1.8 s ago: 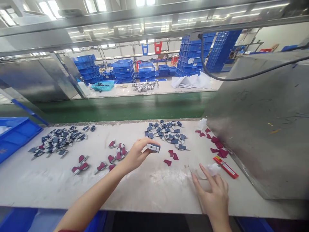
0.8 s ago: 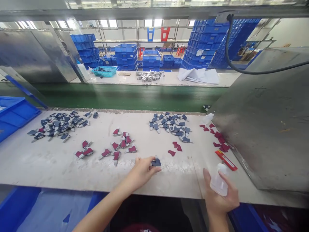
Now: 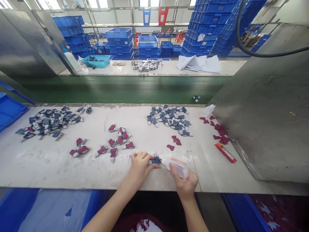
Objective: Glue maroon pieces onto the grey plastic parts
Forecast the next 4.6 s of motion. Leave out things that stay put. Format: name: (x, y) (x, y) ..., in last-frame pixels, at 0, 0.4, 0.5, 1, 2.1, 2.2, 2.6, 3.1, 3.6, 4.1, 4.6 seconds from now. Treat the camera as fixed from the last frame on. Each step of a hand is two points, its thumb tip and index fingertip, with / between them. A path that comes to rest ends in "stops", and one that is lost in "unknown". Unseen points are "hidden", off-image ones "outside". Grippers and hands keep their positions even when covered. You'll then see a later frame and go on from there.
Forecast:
translucent glue bottle: (179, 169) (178, 169) (179, 168) (182, 172) (173, 168) (173, 168) (189, 170) (211, 147) (208, 147) stops
grey plastic part: (196, 99) (196, 99) (196, 99) (196, 99) (196, 99) (196, 99) (196, 99) (196, 99) (158, 98) (162, 138) (158, 140)
flat maroon piece: (178, 142) (178, 142) (178, 142) (178, 142) (178, 142) (178, 142) (178, 142) (178, 142) (178, 142) (179, 139) (162, 158)
left hand: (157, 165)/(154, 161) (156, 165)/(154, 161) (156, 164)/(154, 161) (158, 164)/(154, 161) (157, 165)/(154, 163) (157, 165)/(154, 163) (158, 166)/(154, 161) (157, 106)/(156, 105) (157, 98)/(157, 97) (157, 146)/(159, 137) (156, 163)/(157, 160)
right hand: (170, 165)/(171, 161) (170, 165)/(171, 161) (170, 164)/(171, 160) (174, 167)/(174, 164) (167, 165)/(166, 162) (167, 165)/(166, 163) (183, 164)/(182, 163) (206, 145)/(220, 141) (180, 146)/(179, 140) (184, 140)/(178, 140) (167, 158)/(164, 155)

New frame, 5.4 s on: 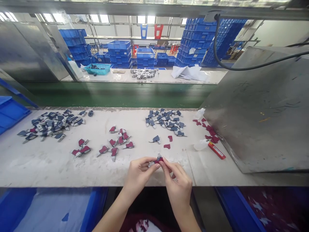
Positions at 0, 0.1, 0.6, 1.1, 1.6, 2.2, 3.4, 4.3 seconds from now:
grey plastic part: (158, 159) (158, 159) (163, 165) (165, 164) (164, 161) (160, 165) (154, 159) (97, 135)
flat maroon piece: (159, 161) (158, 161) (163, 168) (164, 168) (162, 160) (162, 163) (156, 160) (97, 134)
left hand: (160, 165)/(158, 161) (159, 164)/(158, 161) (163, 171)/(165, 166) (163, 169)/(167, 166) (159, 166)/(165, 164) (159, 167)/(162, 164) (154, 160)/(153, 154) (159, 106)/(162, 106)
right hand: (162, 164)/(160, 159) (162, 163)/(161, 158) (164, 169)/(161, 167) (168, 166)/(164, 165) (163, 164)/(161, 162) (161, 168)/(165, 159) (156, 161)/(154, 157) (186, 147)/(192, 141)

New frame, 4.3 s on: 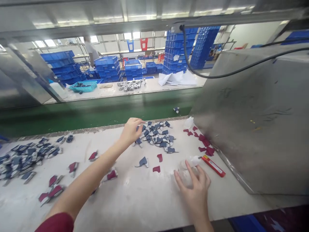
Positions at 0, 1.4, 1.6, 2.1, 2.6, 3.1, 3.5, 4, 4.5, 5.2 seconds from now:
translucent glue bottle: (191, 162) (185, 197) (181, 199) (165, 200) (163, 197) (166, 200) (166, 202) (158, 197) (163, 198) (186, 175)
grey plastic part: (176, 110) (135, 206) (135, 199) (136, 197) (136, 196) (136, 197) (136, 196) stops
left hand: (141, 124)/(145, 123) (142, 198)/(139, 194) (140, 198)/(140, 194) (136, 195)/(138, 194) (137, 196)/(138, 195) (137, 197)/(137, 196) (137, 198)/(137, 196) (136, 197)/(137, 197) (136, 197)/(137, 195) (135, 195)/(136, 194)
right hand: (177, 172)/(183, 162) (173, 195)/(179, 186) (170, 200)/(173, 189) (158, 197)/(160, 194) (156, 194)/(158, 191) (160, 196)/(161, 193) (159, 197)/(160, 195) (152, 194)/(153, 191) (160, 193)/(161, 193) (179, 177)/(201, 169)

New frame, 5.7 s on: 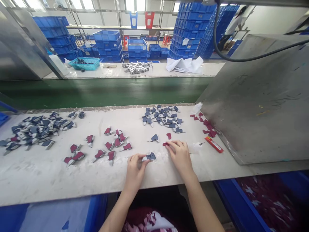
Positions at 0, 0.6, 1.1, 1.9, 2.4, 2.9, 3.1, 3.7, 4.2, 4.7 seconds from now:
grey plastic part: (150, 157) (152, 155) (152, 158) (158, 165) (159, 168) (159, 167) (159, 166) (154, 167) (153, 167) (148, 168)
flat maroon piece: (166, 144) (154, 157) (152, 160) (158, 174) hidden hidden hidden (156, 166) (155, 166) (150, 167)
left hand: (147, 159)/(146, 158) (149, 160)/(147, 157) (153, 164)/(148, 161) (158, 174)/(156, 165) (158, 179)/(156, 169) (158, 178)/(158, 171) (156, 175)/(157, 168) (152, 169)/(154, 163) (152, 169)/(154, 164) (147, 168)/(149, 164)
right hand: (166, 144)/(165, 143) (157, 157)/(154, 153) (156, 161)/(154, 160) (161, 171)/(159, 166) (162, 176)/(159, 167) (162, 173)/(157, 166) (161, 171)/(158, 165) (156, 172)/(157, 165) (156, 166)/(155, 167) (154, 167)/(151, 166)

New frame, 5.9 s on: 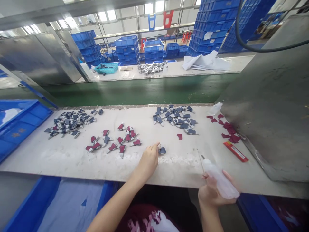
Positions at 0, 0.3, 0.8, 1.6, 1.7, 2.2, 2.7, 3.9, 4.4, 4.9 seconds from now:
translucent glue bottle: (220, 179) (188, 167) (179, 162) (183, 165) (183, 165) (176, 162) (175, 161) (214, 150) (210, 149) (210, 149)
grey plastic part: (162, 151) (158, 155) (158, 154) (158, 153) (158, 154) (157, 154) (157, 154) (157, 154) (156, 152) (155, 150)
left hand: (158, 149)/(161, 145) (157, 157)/(159, 154) (156, 156)/(158, 154) (156, 156)/(158, 153) (156, 156)/(158, 153) (156, 157)/(157, 153) (156, 156)/(158, 154) (156, 156)/(158, 154) (154, 155)/(157, 151) (153, 153)/(155, 150)
right hand: (205, 172)/(219, 171) (179, 163)/(183, 161) (172, 159)/(174, 157) (176, 161)/(177, 158) (177, 162)/(178, 159) (170, 161)/(172, 157) (168, 159)/(169, 156) (203, 151)/(217, 147) (191, 143)/(192, 139) (180, 135)/(177, 135)

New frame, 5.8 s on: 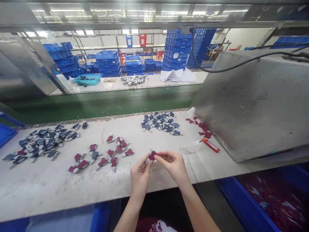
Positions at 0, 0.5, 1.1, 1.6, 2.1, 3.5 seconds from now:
grey plastic part: (152, 156) (154, 159) (162, 170) (162, 174) (160, 174) (159, 173)
flat maroon piece: (153, 156) (156, 161) (164, 175) hidden hidden (160, 170)
left hand: (155, 161)/(151, 153) (156, 165)/(153, 159) (165, 176)/(162, 168) (164, 179)/(154, 168) (162, 177)/(150, 170) (160, 176)/(159, 167)
right hand: (154, 156)/(154, 156) (159, 162)/(158, 159) (165, 172)/(160, 165) (166, 174)/(161, 166) (165, 175)/(160, 163) (163, 172)/(163, 167)

